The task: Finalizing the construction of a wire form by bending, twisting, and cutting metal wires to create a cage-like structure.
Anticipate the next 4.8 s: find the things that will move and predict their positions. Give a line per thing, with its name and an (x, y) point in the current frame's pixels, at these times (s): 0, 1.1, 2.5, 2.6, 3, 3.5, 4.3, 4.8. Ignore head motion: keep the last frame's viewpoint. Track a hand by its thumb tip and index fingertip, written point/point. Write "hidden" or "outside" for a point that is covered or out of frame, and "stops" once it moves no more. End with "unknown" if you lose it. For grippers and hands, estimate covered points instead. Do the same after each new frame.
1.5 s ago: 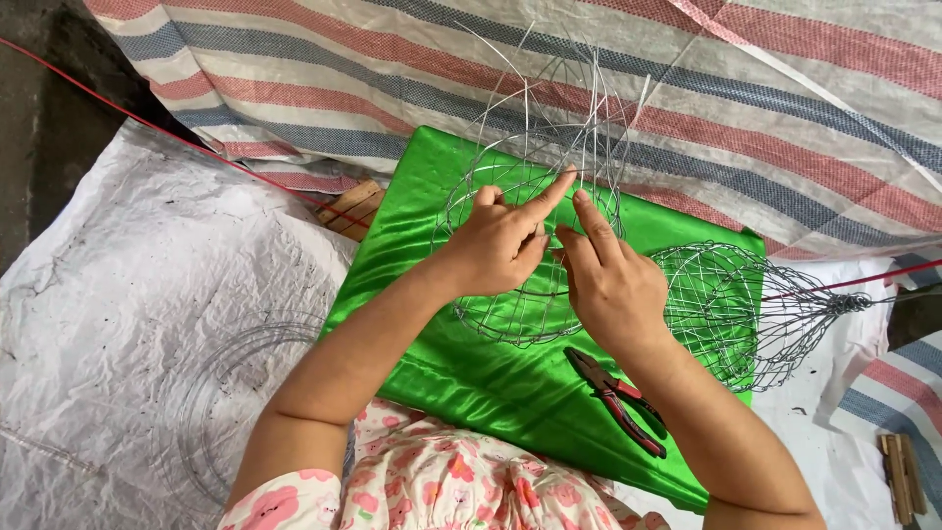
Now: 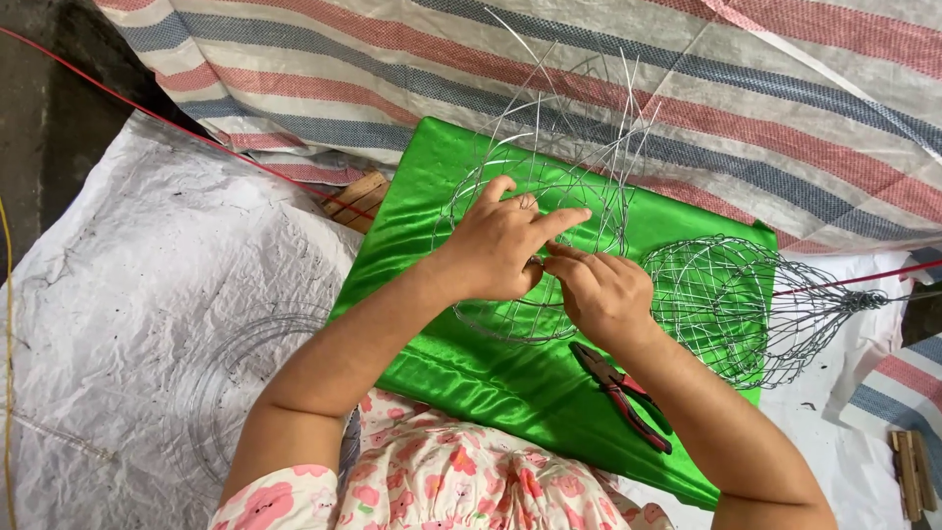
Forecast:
left hand: (529, 261)/(586, 209) (546, 254)/(560, 242) (566, 293)/(557, 280) (564, 301)/(558, 279) (566, 304)/(561, 281) (565, 299)/(564, 282) (566, 298)/(563, 285) (574, 302)/(580, 275)
right hand: (563, 258)/(551, 260) (566, 321)/(561, 288) (591, 303)/(597, 306) (587, 304)/(593, 306) (594, 313)/(598, 312) (568, 328)/(578, 296) (587, 312)/(574, 291) (565, 314)/(553, 301)

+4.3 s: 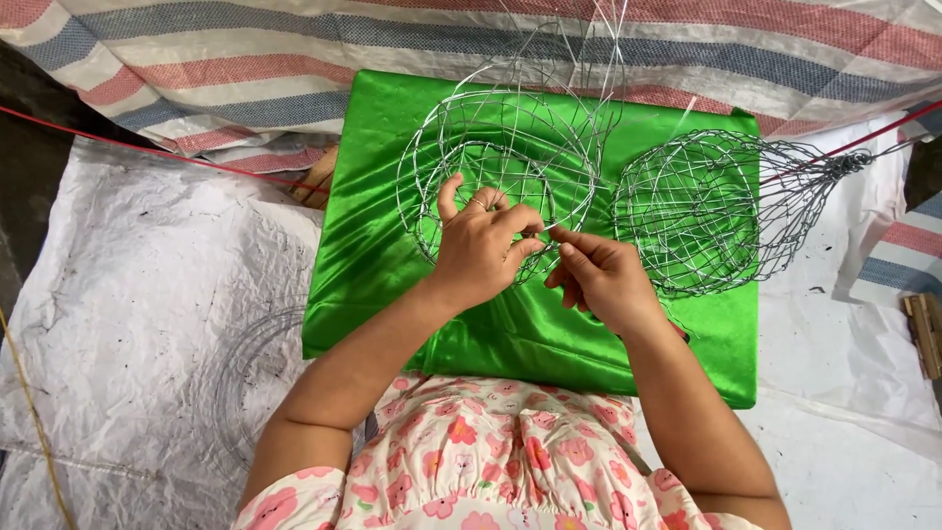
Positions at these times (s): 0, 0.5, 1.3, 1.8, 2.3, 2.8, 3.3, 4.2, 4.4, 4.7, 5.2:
left hand: (542, 241)/(536, 227) (550, 243)/(551, 213) (538, 289)/(534, 259) (539, 291)/(534, 269) (526, 300)/(519, 261) (502, 304)/(504, 247) (504, 308)/(513, 248) (526, 296)/(507, 252) (519, 280)/(516, 267) (515, 279)/(510, 246) (518, 273)/(505, 235)
right hand: (569, 250)/(553, 230) (547, 257)/(533, 246) (548, 252)/(553, 255) (556, 247)/(558, 250) (584, 259)/(579, 245) (574, 245)/(571, 225) (568, 254)/(579, 235) (524, 250)/(521, 265) (527, 246)/(521, 260) (516, 239)/(515, 254) (519, 238)/(518, 252)

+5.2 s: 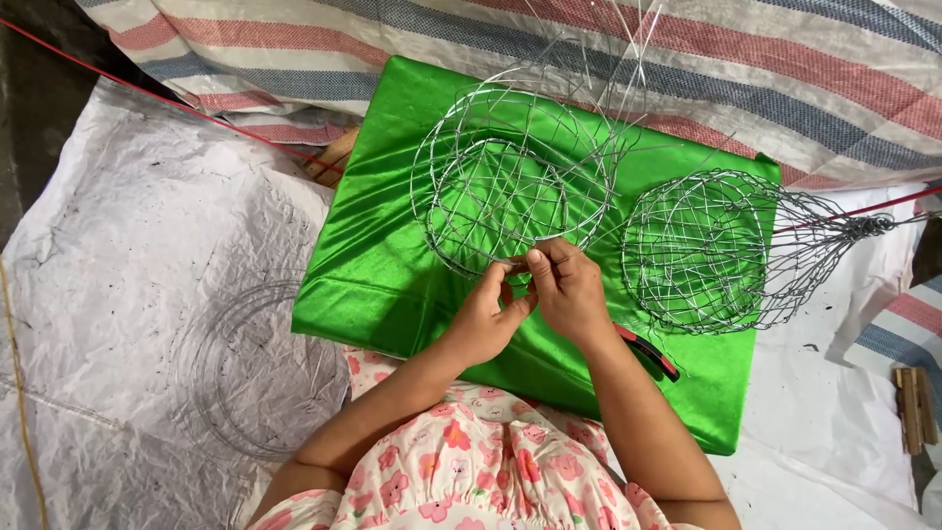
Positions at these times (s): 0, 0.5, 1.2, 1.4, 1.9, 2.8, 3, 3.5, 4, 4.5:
open wire cage frame with loose ends: (514, 175) (511, 177) (510, 178) (511, 177) (518, 183) (525, 185) (525, 185) (518, 182) (522, 186) (530, 186)
left hand: (526, 286)/(519, 246) (522, 282)/(499, 242) (518, 264)/(518, 238) (523, 265)/(521, 243) (529, 267)/(533, 252) (537, 271)/(551, 267) (544, 270)/(559, 278) (537, 268)/(550, 276) (525, 313)/(527, 290) (552, 233)/(535, 230)
right hand: (534, 252)/(530, 265) (523, 256)/(517, 260) (524, 254)/(519, 258) (532, 266)/(526, 255) (536, 275)/(536, 243) (549, 263)/(548, 266) (554, 268)/(545, 270) (545, 267)/(535, 274) (545, 287)/(540, 280) (549, 281)/(539, 292)

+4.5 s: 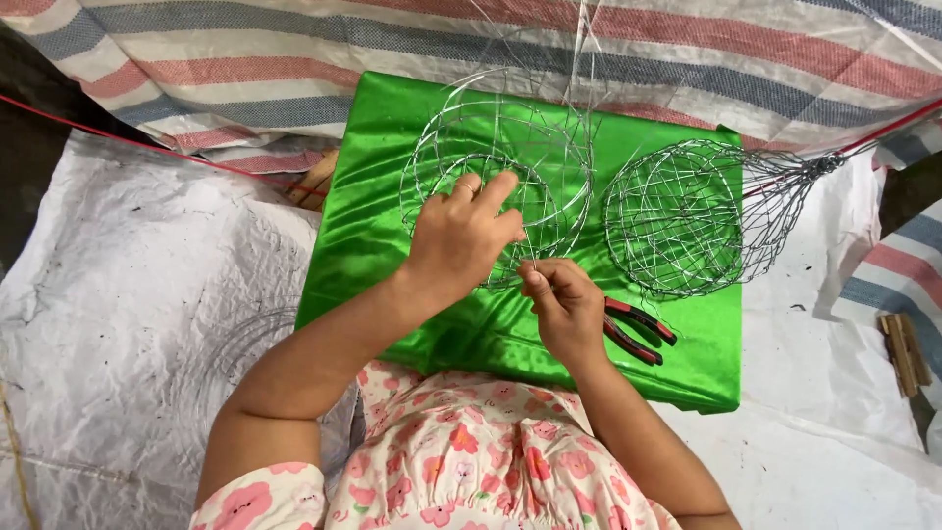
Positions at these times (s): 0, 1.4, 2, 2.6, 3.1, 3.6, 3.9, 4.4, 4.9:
open wire cage frame with loose ends: (497, 180) (493, 185) (488, 182) (486, 175) (485, 181) (495, 185) (484, 187) stops
left hand: (524, 222)/(507, 222) (529, 215)/(520, 217) (529, 213)/(515, 209) (530, 222)/(523, 223) (531, 225)/(524, 224) (536, 237)/(526, 235) (532, 224)/(525, 229) (534, 222)/(525, 233) (542, 213)/(523, 199)
right hand: (528, 270)/(521, 282) (566, 208)/(558, 225) (569, 185)/(560, 201) (541, 265)/(519, 264) (527, 256)/(515, 240) (517, 181)/(530, 212) (525, 192)/(549, 206) (525, 171)/(566, 204) (555, 194)/(569, 195)

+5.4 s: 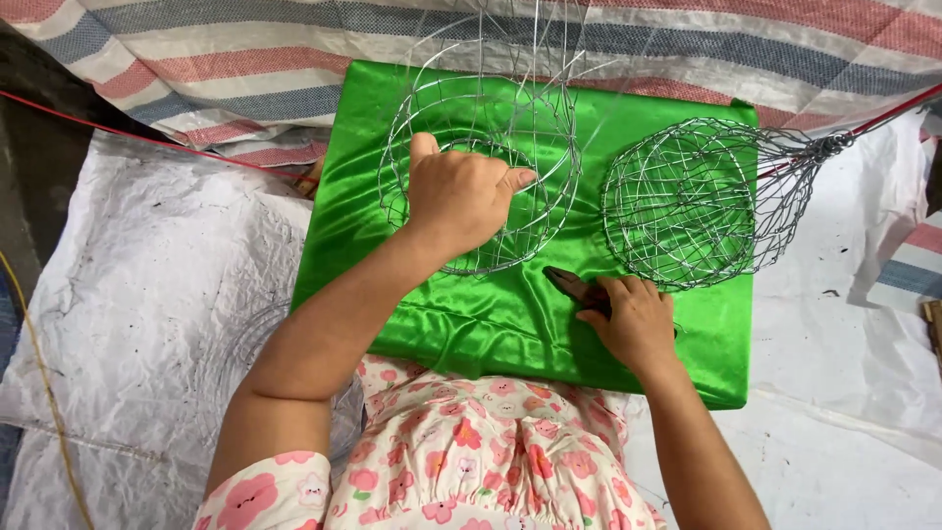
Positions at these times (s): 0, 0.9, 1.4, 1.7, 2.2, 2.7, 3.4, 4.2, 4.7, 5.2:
red and black pliers: (592, 299) (503, 297) (501, 294) (502, 294) (503, 298) (500, 298) (500, 303) (496, 298) (501, 294) (533, 272)
left hand: (534, 166)/(490, 201) (527, 182)/(481, 224) (532, 195)/(487, 225) (528, 197)/(486, 229) (526, 195)/(486, 232) (527, 198)/(491, 229) (518, 197)/(486, 224) (519, 202)/(507, 212) (518, 200)/(503, 214) (535, 206)/(502, 218)
right hand: (585, 320)/(601, 283) (500, 313)/(486, 283) (499, 303)/(480, 283) (496, 300)/(476, 284) (496, 301)/(477, 282) (501, 295)/(475, 278) (500, 317)/(477, 280) (486, 292)/(483, 299) (488, 314)/(480, 298) (520, 296)/(529, 281)

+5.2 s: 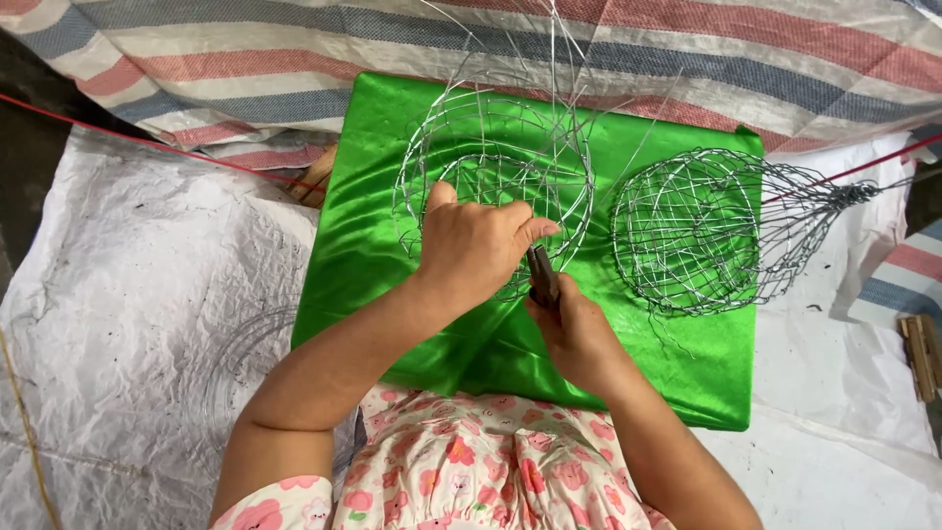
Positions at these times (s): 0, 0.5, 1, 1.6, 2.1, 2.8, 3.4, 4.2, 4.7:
open wire cage frame with loose ends: (495, 185) (497, 183) (494, 185) (482, 188) (485, 191) (496, 195) (482, 194) (508, 182) (528, 202)
red and black pliers: (546, 289) (549, 285) (548, 286) (576, 320) (598, 332) (577, 340) (545, 348) stops
left hand: (552, 223)/(516, 233) (561, 223)/(543, 214) (553, 210)/(527, 220) (534, 181)/(516, 196) (440, 79)/(451, 113) (483, 205)/(473, 209) (494, 298)/(436, 219) (508, 232)/(493, 216) (529, 185)/(500, 168)
right hand: (529, 310)/(538, 295) (532, 300)/(552, 284) (519, 299)/(550, 282) (554, 340)/(570, 313) (582, 339)/(590, 313) (568, 333)/(580, 308) (526, 259)/(536, 234) (545, 212)/(558, 201) (574, 188)/(583, 168)

